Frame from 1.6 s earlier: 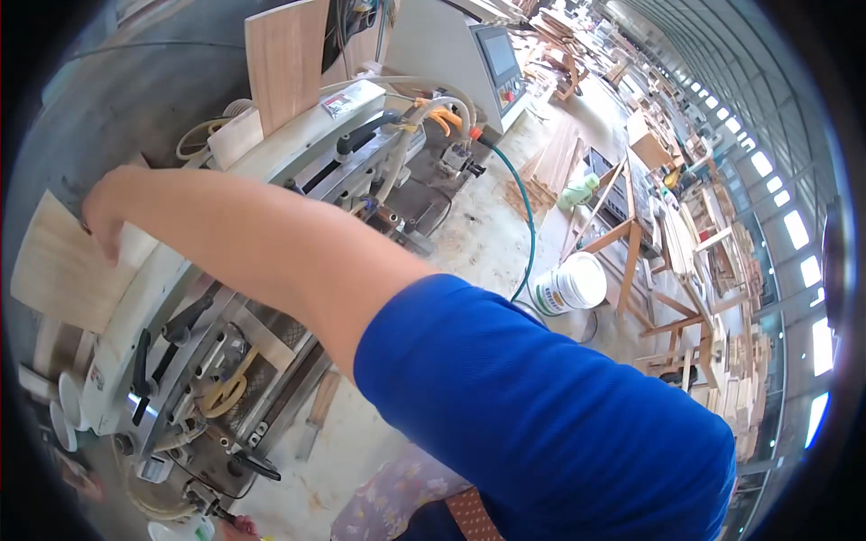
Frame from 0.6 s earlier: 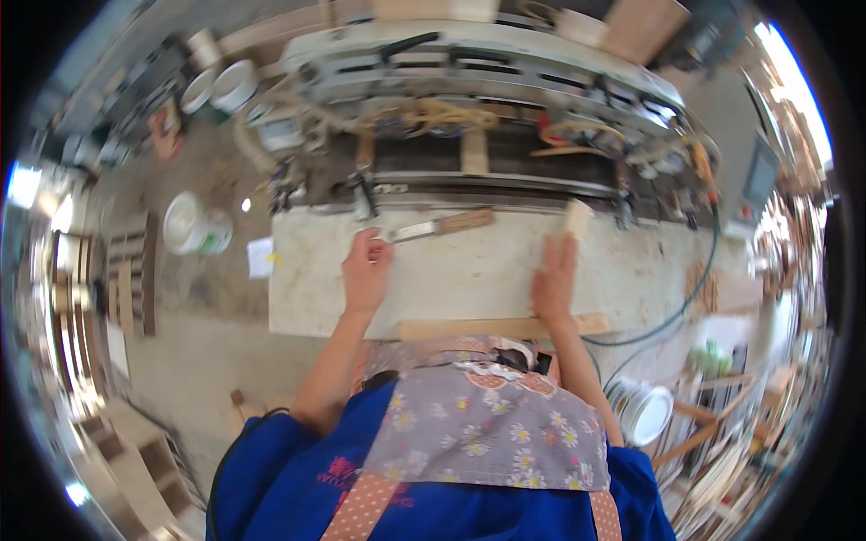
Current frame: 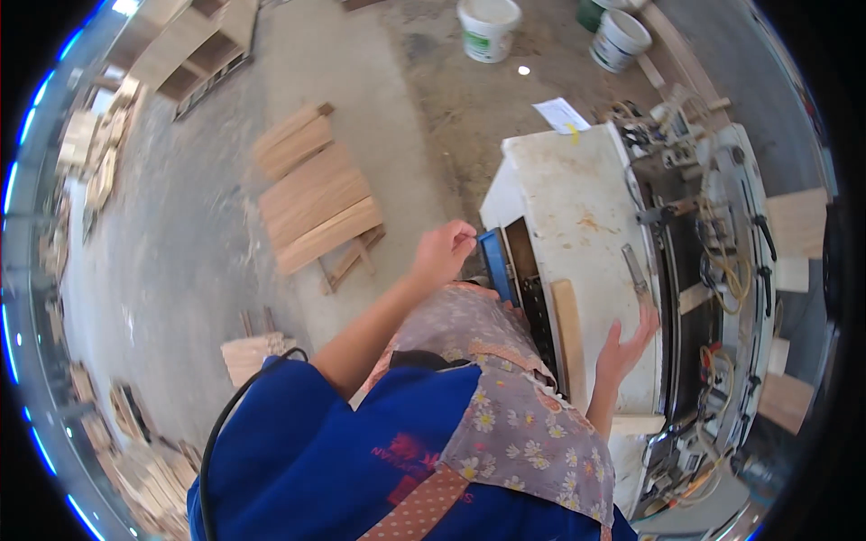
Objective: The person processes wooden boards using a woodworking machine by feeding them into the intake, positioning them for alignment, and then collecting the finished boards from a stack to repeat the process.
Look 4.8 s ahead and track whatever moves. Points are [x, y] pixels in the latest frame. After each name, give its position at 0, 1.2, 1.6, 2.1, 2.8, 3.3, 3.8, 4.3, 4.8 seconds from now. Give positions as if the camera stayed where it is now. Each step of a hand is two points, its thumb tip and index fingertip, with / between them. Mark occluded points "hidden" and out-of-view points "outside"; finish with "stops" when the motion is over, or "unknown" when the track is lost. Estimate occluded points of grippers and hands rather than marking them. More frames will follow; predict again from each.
wide pale wooden board: [329, 234] [329, 234] [329, 234] [329, 234] [332, 246] [325, 244] [263, 243] [231, 133] [286, 140]
wooden board with striped grain: [303, 180] [303, 180] [303, 180] [303, 180] [299, 182] [292, 183] [320, 139] [330, 95] [527, 203]
left hand: [472, 242]/[471, 232] [234, 221]/[239, 219] [287, 269]/[293, 269] [342, 225]/[348, 231] [345, 237]/[351, 242] [335, 240]/[338, 245] [272, 247]/[277, 238] [234, 145]/[247, 145] [278, 170]/[311, 196]
right hand: [620, 325]/[646, 308] [359, 201]/[357, 189] [355, 175]/[353, 166] [353, 156]/[353, 144] [336, 160]/[328, 149] [332, 162]/[331, 155] [361, 140]/[368, 152] [343, 165]/[324, 184] [498, 342]/[464, 337]

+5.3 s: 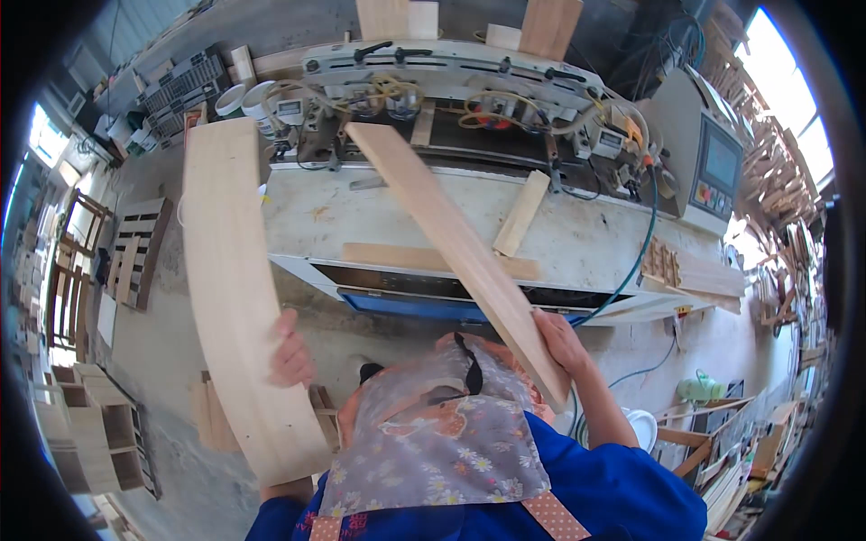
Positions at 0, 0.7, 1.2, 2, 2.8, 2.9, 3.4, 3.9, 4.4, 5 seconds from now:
wide pale wooden board: [241, 304] [361, 231] [348, 197] [343, 205] [376, 173] stops
wooden board with striped grain: [460, 257] [516, 256] [492, 234] [494, 241] [489, 229] [488, 230] [515, 243] [519, 234] [526, 255] [531, 234]
short pale wooden block: [521, 212] [521, 212] [521, 212] [535, 213] [603, 228] stops
left hand: [257, 325]/[275, 334] [372, 247]/[387, 261] [359, 226]/[375, 238] [305, 313]/[326, 307] [311, 329]/[323, 320] [336, 340]/[346, 336] [497, 236]/[501, 243] [552, 253]/[543, 265] [533, 256]/[536, 256] [543, 232]/[526, 189]
right hand: [537, 310]/[527, 327] [548, 310]/[540, 322] [513, 281]/[505, 294] [532, 217]/[537, 229] [504, 259]/[529, 239] [504, 255]/[524, 235] [538, 277]/[541, 270] [553, 320]/[561, 306] [572, 321]/[571, 335] [548, 278]/[540, 292]

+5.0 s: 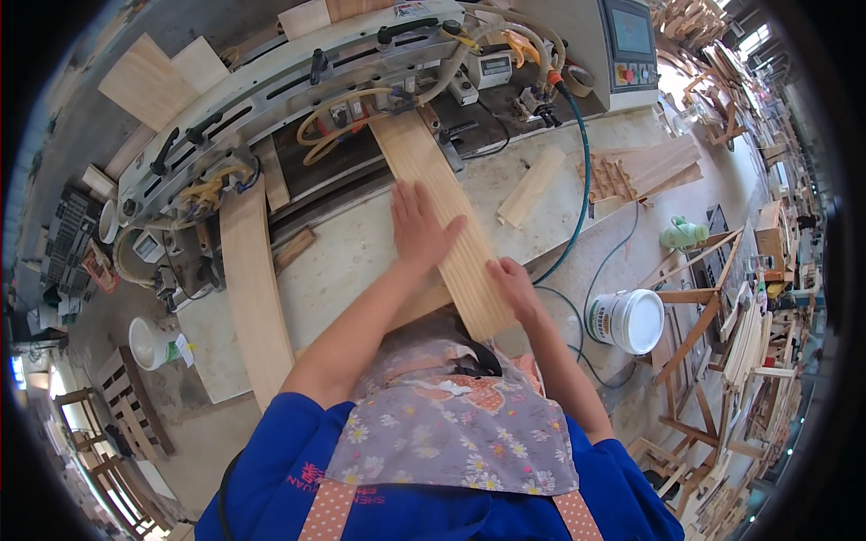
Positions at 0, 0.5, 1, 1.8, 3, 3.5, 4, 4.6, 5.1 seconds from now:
wooden board with striped grain: [448, 223] [435, 212] [440, 216] [439, 208] stops
short pale wooden block: [530, 187] [530, 187] [530, 187] [530, 187] [550, 173] [535, 190] [371, 211] [374, 167] [369, 147]
left hand: [460, 220]/[416, 183] [444, 194]/[404, 155] [441, 193]/[403, 154] [303, 412]/[306, 382] [462, 266]/[462, 265] [482, 236]/[477, 239] [375, 231]/[360, 220] [379, 187]/[366, 167] [378, 176]/[359, 154]
right hand: [489, 262]/[488, 274] [470, 236]/[475, 245] [489, 216]/[514, 212] [503, 192]/[534, 192] [517, 203]/[547, 202] [521, 230]/[520, 234] [478, 253]/[495, 237] [469, 247]/[483, 243] [470, 248]/[484, 246]

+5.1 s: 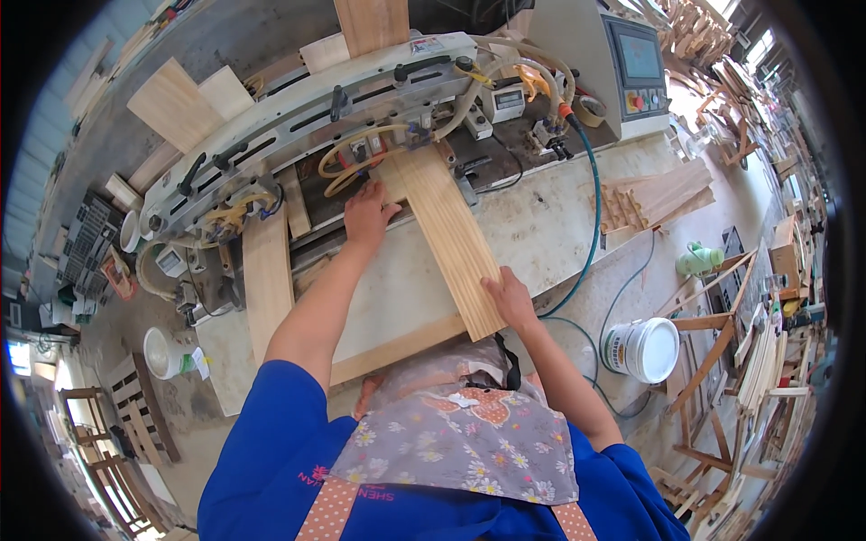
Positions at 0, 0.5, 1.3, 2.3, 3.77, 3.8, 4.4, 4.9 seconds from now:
wide pale wooden board: [268, 295] [268, 295] [268, 295] [268, 295] [264, 343] [264, 343] [265, 336] [261, 327]
wooden board with striped grain: [452, 239] [453, 240] [452, 242] [453, 239] [437, 225] stops
thin wooden strip: [295, 203] [295, 203] [295, 203] [295, 203] [295, 203] [300, 215] [328, 210] [328, 210]
left hand: [399, 207]/[381, 184] [395, 196]/[370, 184] [426, 230]/[432, 244] [430, 225]/[431, 238] [285, 390]/[293, 404] [286, 390]/[293, 405] [289, 380]/[298, 388] [278, 352]/[290, 363]
right hand: [485, 279]/[500, 277] [486, 278]/[501, 276] [557, 161]/[553, 171] [556, 155]/[553, 155] [332, 245]/[338, 221] [322, 233]/[327, 208] [324, 287]/[331, 279] [296, 297]/[305, 308]

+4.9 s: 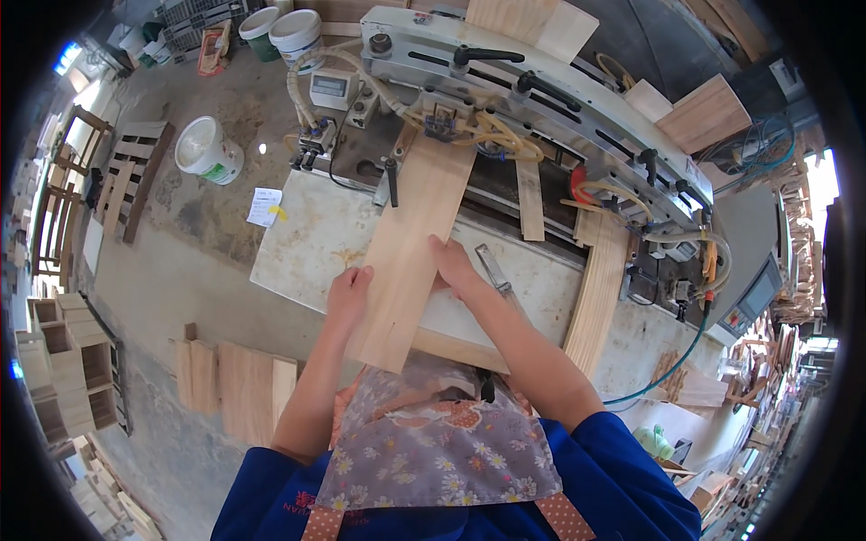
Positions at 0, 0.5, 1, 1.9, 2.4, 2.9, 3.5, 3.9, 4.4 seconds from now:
thin wooden strip: [530, 199] [530, 199] [530, 199] [527, 185] [475, 182] [481, 169] stops
left hand: [369, 268]/[365, 284] [373, 251]/[371, 269] [377, 256]/[372, 271] [450, 215]/[430, 175] [444, 208]/[428, 175] [442, 200]/[429, 178] [469, 201]/[463, 209] [306, 159]/[320, 169] [304, 166]/[316, 174]
right hand: [432, 237]/[423, 248] [434, 219]/[427, 235] [440, 225]/[432, 239] [510, 222]/[531, 200] [474, 207]/[478, 180] [480, 179]/[489, 165] [428, 239]/[423, 243] [435, 236]/[425, 242] [435, 234]/[425, 244]

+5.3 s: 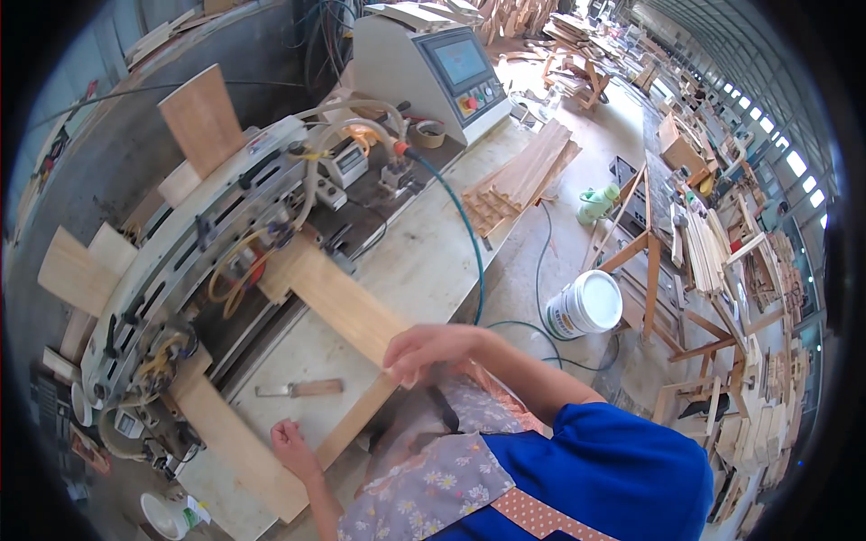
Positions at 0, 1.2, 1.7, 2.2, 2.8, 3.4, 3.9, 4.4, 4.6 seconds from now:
left hand: [285, 421]/[291, 423] [293, 441]/[292, 454] [298, 421]/[292, 434] [299, 411]/[290, 423] [303, 404]/[292, 418] [306, 394]/[292, 407] [311, 392]/[299, 411] [306, 398]/[295, 414] [303, 401]/[292, 418]
right hand: [400, 368]/[389, 369] [464, 117]/[467, 101] [485, 212]/[482, 214] [425, 295]/[406, 273] [425, 273]/[411, 259] [423, 266]/[414, 249] [433, 272]/[418, 257] [429, 274]/[421, 254] [423, 275]/[415, 254]

